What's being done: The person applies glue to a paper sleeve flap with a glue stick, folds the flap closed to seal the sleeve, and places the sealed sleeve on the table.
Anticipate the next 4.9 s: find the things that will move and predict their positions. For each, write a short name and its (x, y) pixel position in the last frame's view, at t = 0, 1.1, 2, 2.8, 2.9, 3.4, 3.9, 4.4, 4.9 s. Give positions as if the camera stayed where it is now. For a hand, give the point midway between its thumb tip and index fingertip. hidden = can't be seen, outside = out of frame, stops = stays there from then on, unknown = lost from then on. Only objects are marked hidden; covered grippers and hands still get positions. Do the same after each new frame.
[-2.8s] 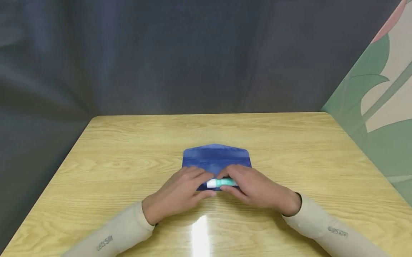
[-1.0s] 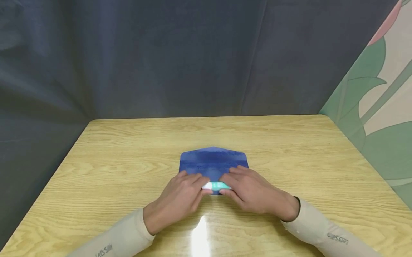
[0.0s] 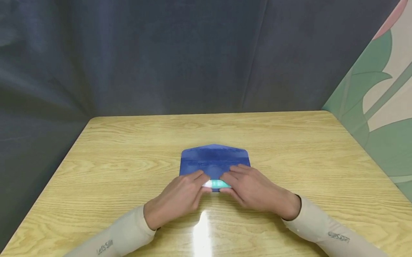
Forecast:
green and white glue stick: (219, 184) (241, 166) (261, 150) (252, 162) (250, 163) (245, 171) (244, 172) (242, 175) (230, 185)
small white glue stick cap: (207, 184) (193, 170) (172, 162) (166, 165) (166, 165) stops
left hand: (213, 190) (200, 173) (178, 165) (171, 168) (170, 167) (168, 163) (174, 162) (200, 170) (221, 185)
right hand: (226, 188) (246, 171) (266, 157) (257, 167) (256, 168) (251, 174) (250, 174) (248, 178) (235, 188)

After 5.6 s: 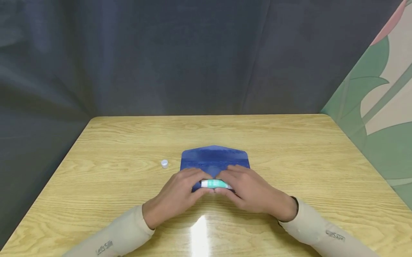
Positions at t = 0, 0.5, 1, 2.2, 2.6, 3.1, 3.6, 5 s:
right hand: (221, 189) (227, 182) (228, 181) (229, 183) (232, 185) (236, 186) (233, 181) (229, 183)

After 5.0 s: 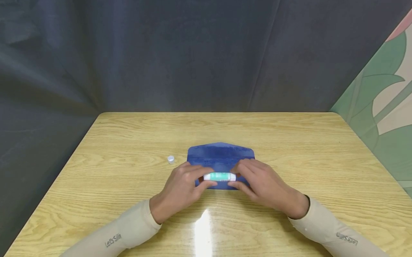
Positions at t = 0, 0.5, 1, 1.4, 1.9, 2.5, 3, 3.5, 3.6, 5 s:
green and white glue stick: (220, 176) (220, 177) (220, 179) (220, 180) (220, 181) (220, 184) (221, 188) (221, 175) (218, 173) (191, 156)
left hand: (221, 181) (221, 181) (222, 182) (223, 183) (222, 185) (221, 189) (223, 191) (213, 189) (213, 189) (208, 190)
right hand: (235, 181) (236, 182) (238, 182) (242, 184) (238, 183) (228, 185) (221, 191) (223, 179) (220, 177) (198, 159)

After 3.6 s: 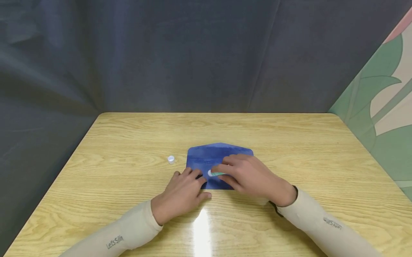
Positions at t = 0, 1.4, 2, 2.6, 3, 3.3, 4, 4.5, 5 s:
green and white glue stick: (218, 173) (192, 156) (199, 156) (216, 156) (228, 156) (236, 156) (251, 156) (258, 151) (222, 152)
right hand: (220, 176) (198, 159) (204, 159) (219, 160) (232, 160) (242, 160) (257, 161) (267, 156) (229, 155)

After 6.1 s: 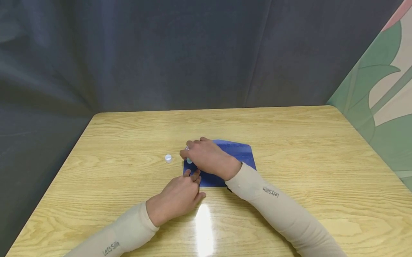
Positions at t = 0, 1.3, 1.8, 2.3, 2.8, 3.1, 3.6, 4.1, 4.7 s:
green and white glue stick: (189, 156) (239, 154) (251, 155) (254, 153) (232, 150) (208, 150) (192, 152) (189, 154) (198, 155)
right hand: (194, 158) (247, 158) (257, 158) (262, 157) (238, 155) (213, 155) (196, 156) (196, 155) (204, 157)

